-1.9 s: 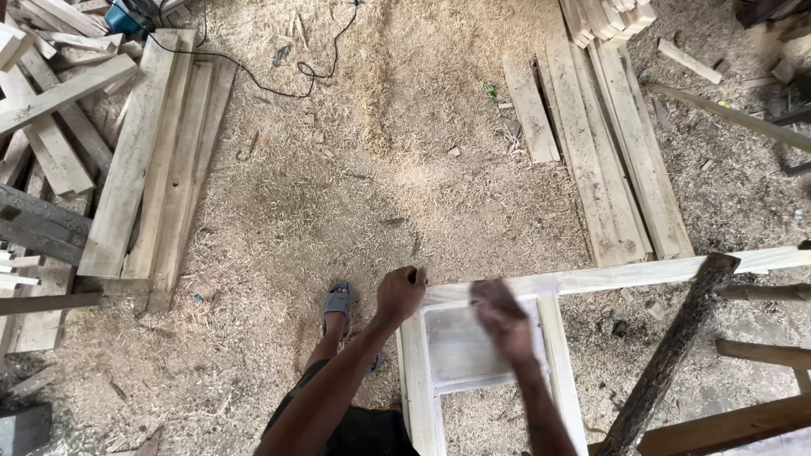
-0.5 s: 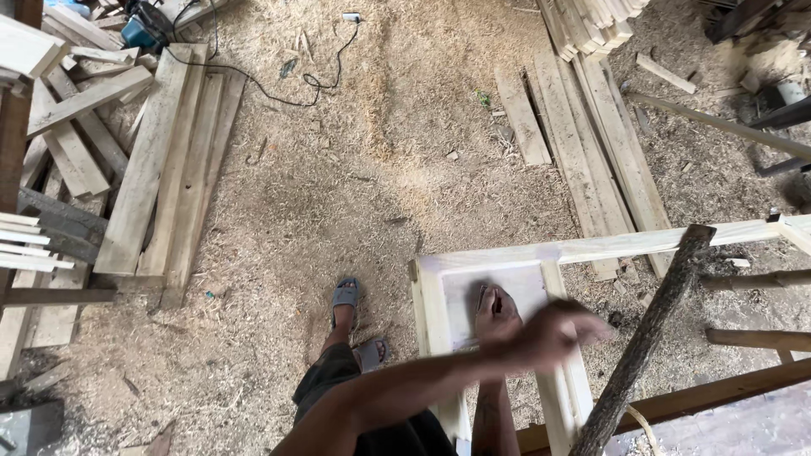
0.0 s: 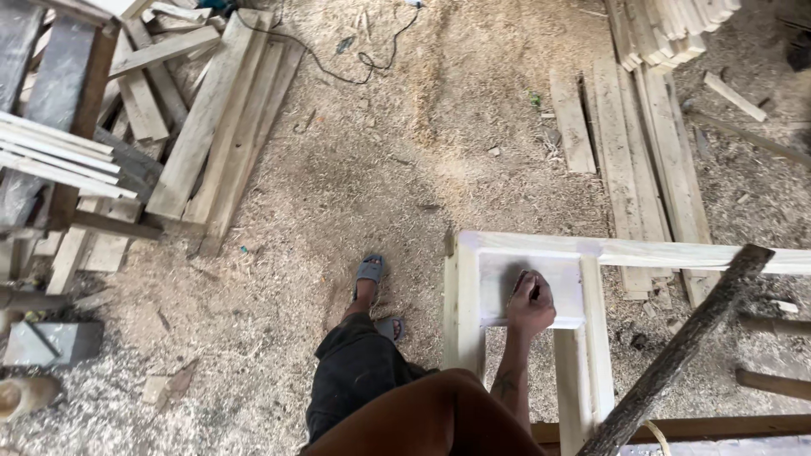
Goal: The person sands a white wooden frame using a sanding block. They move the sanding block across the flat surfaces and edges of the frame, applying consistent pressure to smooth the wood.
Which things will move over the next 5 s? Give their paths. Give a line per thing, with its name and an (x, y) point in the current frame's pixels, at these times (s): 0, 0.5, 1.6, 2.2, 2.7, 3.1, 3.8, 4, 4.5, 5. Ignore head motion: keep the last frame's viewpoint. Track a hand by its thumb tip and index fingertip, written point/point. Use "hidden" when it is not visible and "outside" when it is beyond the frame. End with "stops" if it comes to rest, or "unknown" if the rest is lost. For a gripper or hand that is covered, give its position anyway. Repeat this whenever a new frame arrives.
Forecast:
small dark reddish sanding block: (527, 281) (537, 273) (490, 249) (530, 305) (466, 263) (443, 258) (442, 230) (443, 229) (439, 212) (438, 234)
left hand: (597, 317)/(603, 319) (504, 261)/(503, 250) (475, 267)/(470, 246) (475, 322)/(478, 293) (459, 254)/(451, 254) (427, 211)/(420, 219) (412, 194)/(418, 205) (409, 189)/(416, 200) (410, 193)/(416, 203) (415, 187)/(420, 197)
right hand: (532, 276)/(534, 273) (540, 266)/(539, 263) (493, 250)/(492, 245) (542, 296)/(540, 288) (468, 257)/(469, 255) (442, 255)/(444, 251) (438, 240)/(444, 232) (440, 231)/(444, 226) (436, 218)/(441, 215) (435, 238)/(441, 228)

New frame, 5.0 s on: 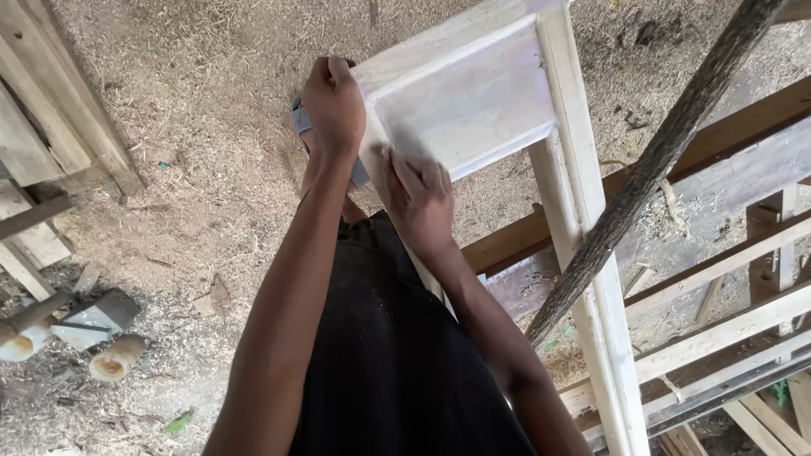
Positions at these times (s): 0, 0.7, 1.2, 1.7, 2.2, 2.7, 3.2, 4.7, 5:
small dark reddish sanding block: (390, 158) (377, 101) (380, 111) (394, 160) (378, 111) (432, 168) (392, 164) (420, 212) (378, 153)
left hand: (334, 61)/(349, 70) (341, 44)/(355, 68) (330, 45)/(349, 59) (333, 31)/(355, 46) (336, 34)/(353, 56) (330, 34)/(344, 55) (323, 34)/(341, 58) (308, 18)/(325, 60) (303, 15)/(323, 50)
right hand: (388, 164)/(392, 149) (390, 135)/(389, 115) (395, 133)/(393, 116) (405, 169)/(398, 142) (398, 138)/(389, 111) (432, 176)/(435, 171) (395, 170)/(396, 158) (424, 220)/(427, 210) (382, 158)/(384, 148)

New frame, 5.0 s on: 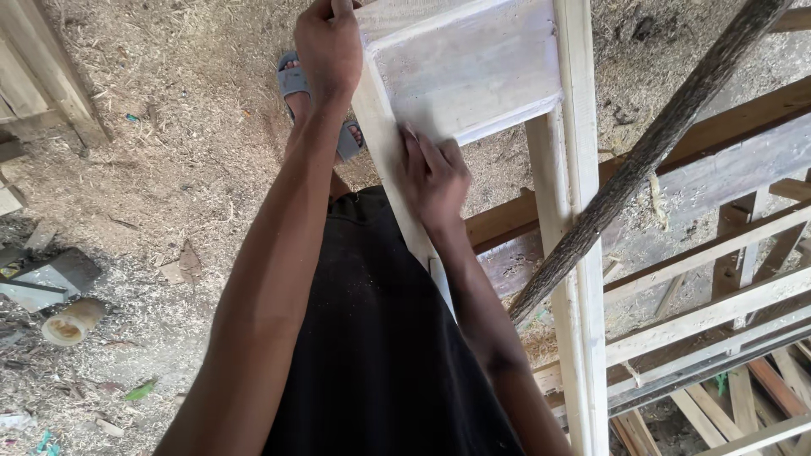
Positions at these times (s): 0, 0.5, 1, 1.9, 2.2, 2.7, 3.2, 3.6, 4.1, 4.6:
small dark reddish sanding block: (408, 133) (408, 124) (398, 93) (414, 127) (416, 143) (411, 168) (416, 168) (411, 165) (424, 192) (420, 188)
left hand: outside/(353, 24) (348, 16)/(367, 31) (348, 17)/(363, 30) (353, 40)/(364, 46) (354, 44)/(369, 64) (369, 51)/(380, 72) (374, 54)/(384, 79) stops
right hand: (412, 139)/(414, 128) (412, 128)/(416, 120) (408, 107)/(413, 100) (408, 158)/(404, 127) (407, 196)/(409, 146) (397, 210)/(413, 154) (395, 213)/(400, 168) (395, 210)/(404, 158) (401, 235)/(416, 184) (388, 231)/(411, 177)

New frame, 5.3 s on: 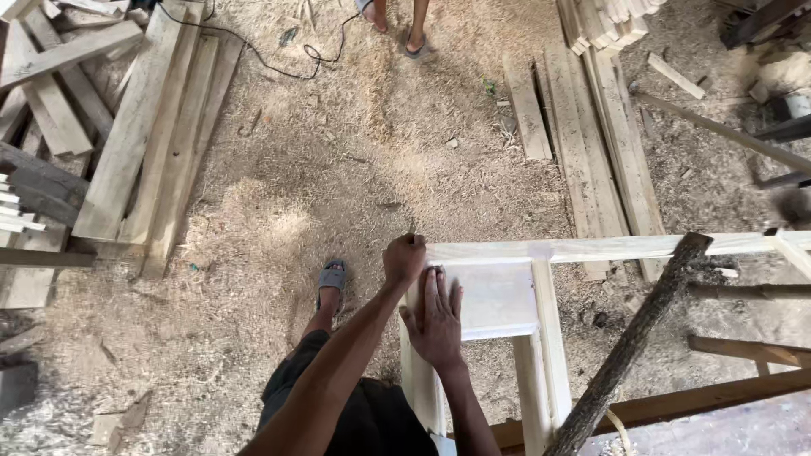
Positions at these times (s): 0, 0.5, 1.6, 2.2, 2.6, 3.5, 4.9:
small dark reddish sanding block: (435, 271) (425, 273) (426, 261) (430, 271) (441, 278) (450, 253) hidden
left hand: (416, 237)/(418, 255) (408, 236)/(406, 255) (403, 205)/(408, 214) (400, 201)/(407, 211) (400, 199)/(408, 207) (430, 210)/(434, 215) (473, 228)/(456, 238)
right hand: (403, 310)/(432, 274) (395, 312)/(424, 274) (393, 293)/(425, 255) (407, 302)/(429, 275) (433, 287)/(451, 273) (438, 290)/(452, 261) (450, 317)/(476, 288)

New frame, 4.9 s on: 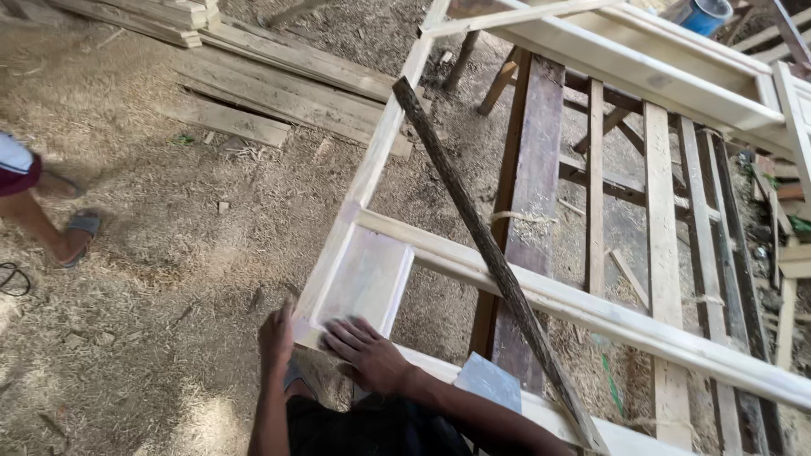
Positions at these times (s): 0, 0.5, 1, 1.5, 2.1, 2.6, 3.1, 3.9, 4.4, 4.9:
small dark reddish sanding block: hidden hidden hidden hidden hidden (267, 320) (329, 327) (424, 338) (383, 308) (398, 267)
left hand: (289, 302)/(294, 320) (280, 310)/(286, 315) (270, 312)/(277, 317) (262, 312)/(267, 318) (257, 321)/(266, 339) (238, 316)/(249, 327) (236, 310)/(243, 320) (356, 319)/(349, 283) (361, 290)/(354, 259) (347, 317)/(334, 278)
right hand: (341, 372)/(327, 336) (331, 389)/(317, 343) (321, 401)/(305, 351) (310, 394)/(292, 343) (296, 394)/(277, 341) (282, 379)/(267, 325) (288, 366)/(272, 332) (432, 336)/(422, 325) (386, 311)/(387, 305) (398, 268)/(402, 263)

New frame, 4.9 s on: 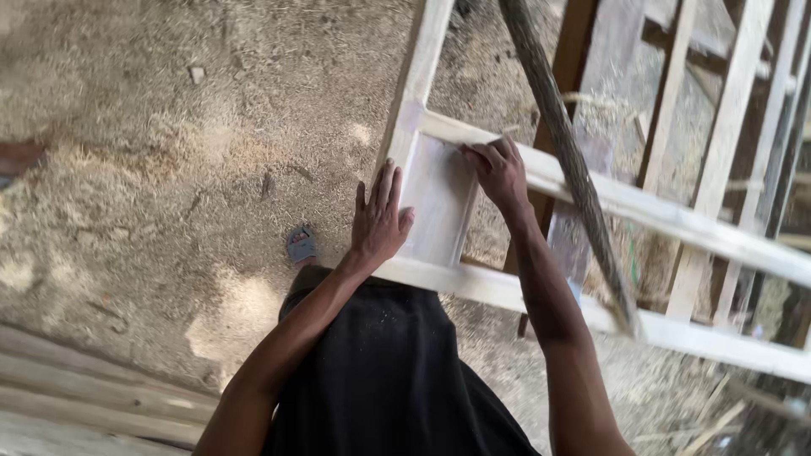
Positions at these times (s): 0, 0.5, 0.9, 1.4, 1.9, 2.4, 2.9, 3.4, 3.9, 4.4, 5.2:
small dark reddish sanding block: (468, 152) (484, 130) (477, 136) (472, 135) (451, 132) (445, 131) (465, 133) (551, 204) (629, 268) (585, 247) (482, 174)
left hand: (414, 210)/(397, 168) (419, 163)/(378, 159) (424, 171)/(389, 175) (423, 168)/(387, 172) (422, 164)/(388, 171) (422, 162)/(388, 169) (418, 160)/(384, 169) (427, 148)/(396, 123) (554, 231)/(550, 213) (491, 181)/(485, 144) (473, 203)/(474, 168)
right hand: (467, 153)/(471, 147) (481, 134)/(479, 130) (472, 135)/(474, 130) (470, 133)/(475, 132) (457, 133)/(469, 131) (453, 132)/(464, 131) (459, 130)/(469, 128) (519, 139)/(526, 141) (634, 254)/(636, 263) (590, 235)/(587, 242) (484, 165)/(487, 174)

